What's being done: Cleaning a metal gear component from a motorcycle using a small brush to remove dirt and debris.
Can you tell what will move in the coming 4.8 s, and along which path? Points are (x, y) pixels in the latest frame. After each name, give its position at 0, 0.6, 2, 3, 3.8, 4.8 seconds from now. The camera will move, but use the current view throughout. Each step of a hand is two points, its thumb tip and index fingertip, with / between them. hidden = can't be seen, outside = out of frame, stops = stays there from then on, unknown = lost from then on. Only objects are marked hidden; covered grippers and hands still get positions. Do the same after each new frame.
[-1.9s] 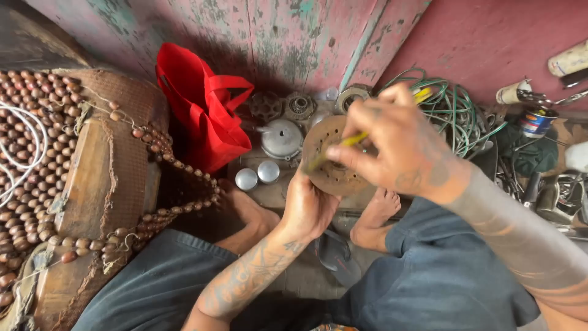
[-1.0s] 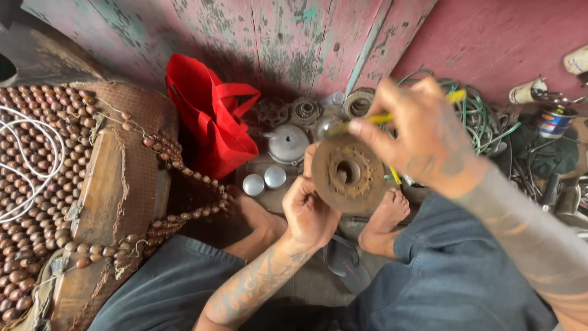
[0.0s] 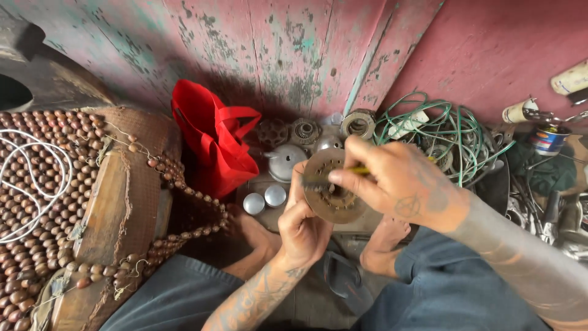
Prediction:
rusty metal gear with round disc: (335, 188) (334, 186) (335, 192) (309, 178) (317, 185) (318, 189)
small yellow-handled wire brush: (359, 170) (329, 177) (361, 147) (377, 152) (377, 168) (351, 192)
left hand: (319, 205)/(315, 176) (322, 203)/(313, 167) (311, 184)/(329, 177) (285, 174)/(308, 171) (293, 174)/(315, 170) (303, 173)/(322, 167)
right hand: (333, 177)/(355, 175) (333, 172)/(353, 165) (341, 157)/(373, 141) (367, 162)/(384, 148) (357, 174)/(383, 178) (345, 193)/(377, 195)

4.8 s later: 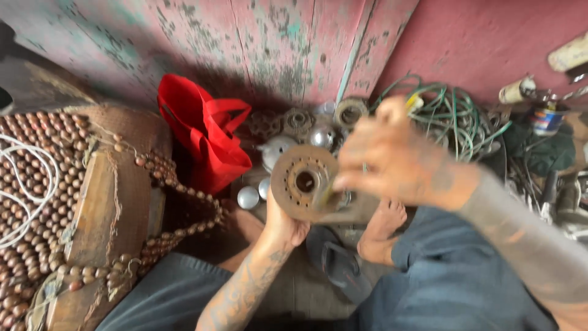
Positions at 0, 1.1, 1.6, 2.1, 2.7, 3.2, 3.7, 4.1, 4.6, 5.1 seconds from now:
rusty metal gear with round disc: (306, 182) (306, 175) (300, 178) (310, 184) (323, 194) (332, 195) (331, 198) (332, 196) (330, 194) (329, 210)
small yellow-handled wire brush: (336, 184) (358, 149) (340, 181) (334, 189) (336, 167) (354, 146) (350, 152) (342, 165) (356, 142) (327, 188)
left hand: (289, 166)/(309, 159) (297, 169)/(314, 161) (299, 172)/(314, 162) (304, 173)/(317, 162) (312, 185)/(324, 170) (314, 177)/(324, 164) (313, 179)/(322, 164) (315, 177)/(322, 159) (310, 174)/(326, 156) (315, 188)/(316, 164)
right hand: (329, 185)/(363, 186) (340, 166)/(364, 159) (325, 201)/(353, 193) (320, 205)/(350, 191) (319, 181)/(350, 168) (337, 164)/(365, 152) (329, 169)/(362, 159) (321, 183)/(356, 173) (336, 155)/(363, 145) (311, 201)/(339, 190)

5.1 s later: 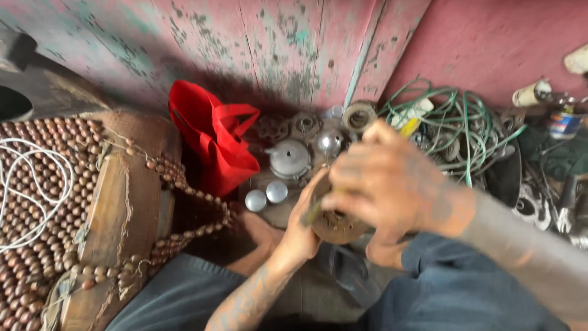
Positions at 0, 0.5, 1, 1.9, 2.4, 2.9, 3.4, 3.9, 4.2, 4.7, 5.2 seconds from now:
rusty metal gear with round disc: (338, 215) (342, 203) (341, 202) (339, 200) (332, 209) (340, 198) (328, 192) (325, 194) (336, 203) (327, 211) (329, 223)
small yellow-handled wire brush: (336, 193) (338, 169) (372, 157) (338, 166) (335, 199) (368, 165) (366, 150) (336, 181) (347, 173) (336, 192) (315, 199)
left hand: (324, 192)/(325, 168) (323, 179)/(345, 164) (322, 183)/(346, 169) (313, 180)/(323, 163) (320, 185)/(345, 180) (315, 187)/(319, 165) (301, 182)/(322, 172) (303, 190)/(322, 169) (309, 209)/(312, 187) (299, 205)/(321, 183) (307, 196)/(327, 181)
right hand: (321, 206)/(349, 196) (332, 187)/(363, 176) (341, 170)/(368, 161) (338, 177)/(365, 163) (327, 213)/(359, 199) (335, 180)/(367, 171) (339, 161)/(367, 156) (321, 199)/(351, 191) (321, 186)/(348, 183) (313, 207)/(346, 200) (307, 203)/(334, 211)

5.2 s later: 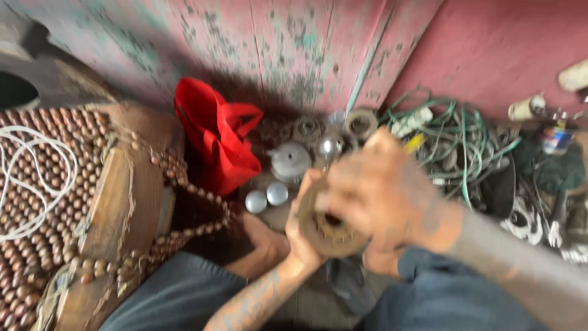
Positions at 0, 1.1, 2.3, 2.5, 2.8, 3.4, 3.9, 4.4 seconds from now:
rusty metal gear with round disc: (333, 220) (334, 197) (347, 172) (348, 179) (337, 176) (311, 167) (306, 165) (306, 172)
small yellow-handled wire brush: (322, 195) (383, 125) (370, 135) (376, 142) (389, 136) (380, 163) (371, 149) (368, 155)
left hand: (312, 193)/(332, 179) (298, 171)/(322, 166) (307, 168)/(371, 162) (306, 178)/(368, 166) (312, 197)/(345, 154) (316, 212)/(306, 137) (310, 200)/(305, 141) (304, 222)/(280, 128)
right hand: (314, 198)/(340, 207) (365, 129)/(379, 138) (358, 145)/(372, 157) (363, 156)/(371, 161) (372, 152)/(369, 139) (372, 173)/(375, 160) (376, 150)/(382, 140) (372, 159)/(367, 162)

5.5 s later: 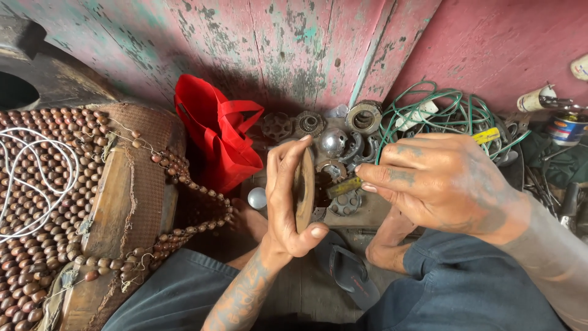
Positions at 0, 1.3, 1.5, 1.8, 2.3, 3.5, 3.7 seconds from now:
rusty metal gear with round disc: (307, 188) (300, 187) (303, 203) (301, 198) (300, 198) (302, 201) (305, 201)
small yellow-handled wire brush: (356, 182) (366, 153) (406, 118) (367, 164) (349, 206) (347, 199) (348, 199)
left hand: (320, 229)/(307, 142) (310, 227)/(290, 142) (331, 248)/(291, 155) (350, 249)/(274, 162) (360, 251)/(279, 167) (355, 251)/(276, 160) (357, 252)/(276, 158)
right hand: (367, 182)/(363, 171) (373, 153)/(372, 145) (400, 124)/(398, 119) (370, 176)/(371, 169) (336, 217)/(339, 200) (352, 214)/(362, 203) (354, 202)/(367, 200)

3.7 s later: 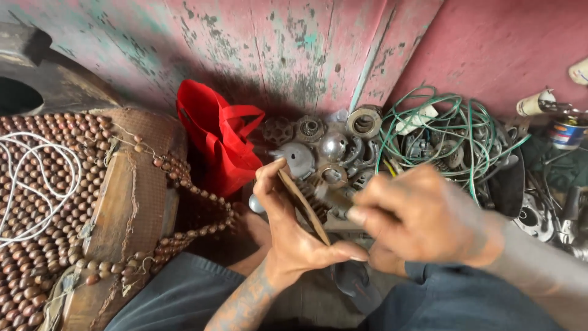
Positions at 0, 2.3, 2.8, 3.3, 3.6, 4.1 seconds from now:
rusty metal gear with round disc: (305, 204) (249, 166) (294, 197) (318, 206) (317, 207) (325, 195)
small yellow-handled wire brush: (347, 202) (358, 133) (371, 190) (399, 201) (374, 201) (374, 194)
left hand: (357, 255)/(276, 162) (267, 198)/(256, 128) (296, 251)/(297, 152) (334, 252)/(325, 158) (335, 250)/(328, 158) (341, 229)/(334, 150)
right hand: (353, 205)/(366, 203) (347, 147)/(341, 138) (376, 191)/(370, 178) (374, 208)/(367, 195) (378, 207)/(372, 192) (379, 196)/(376, 185)

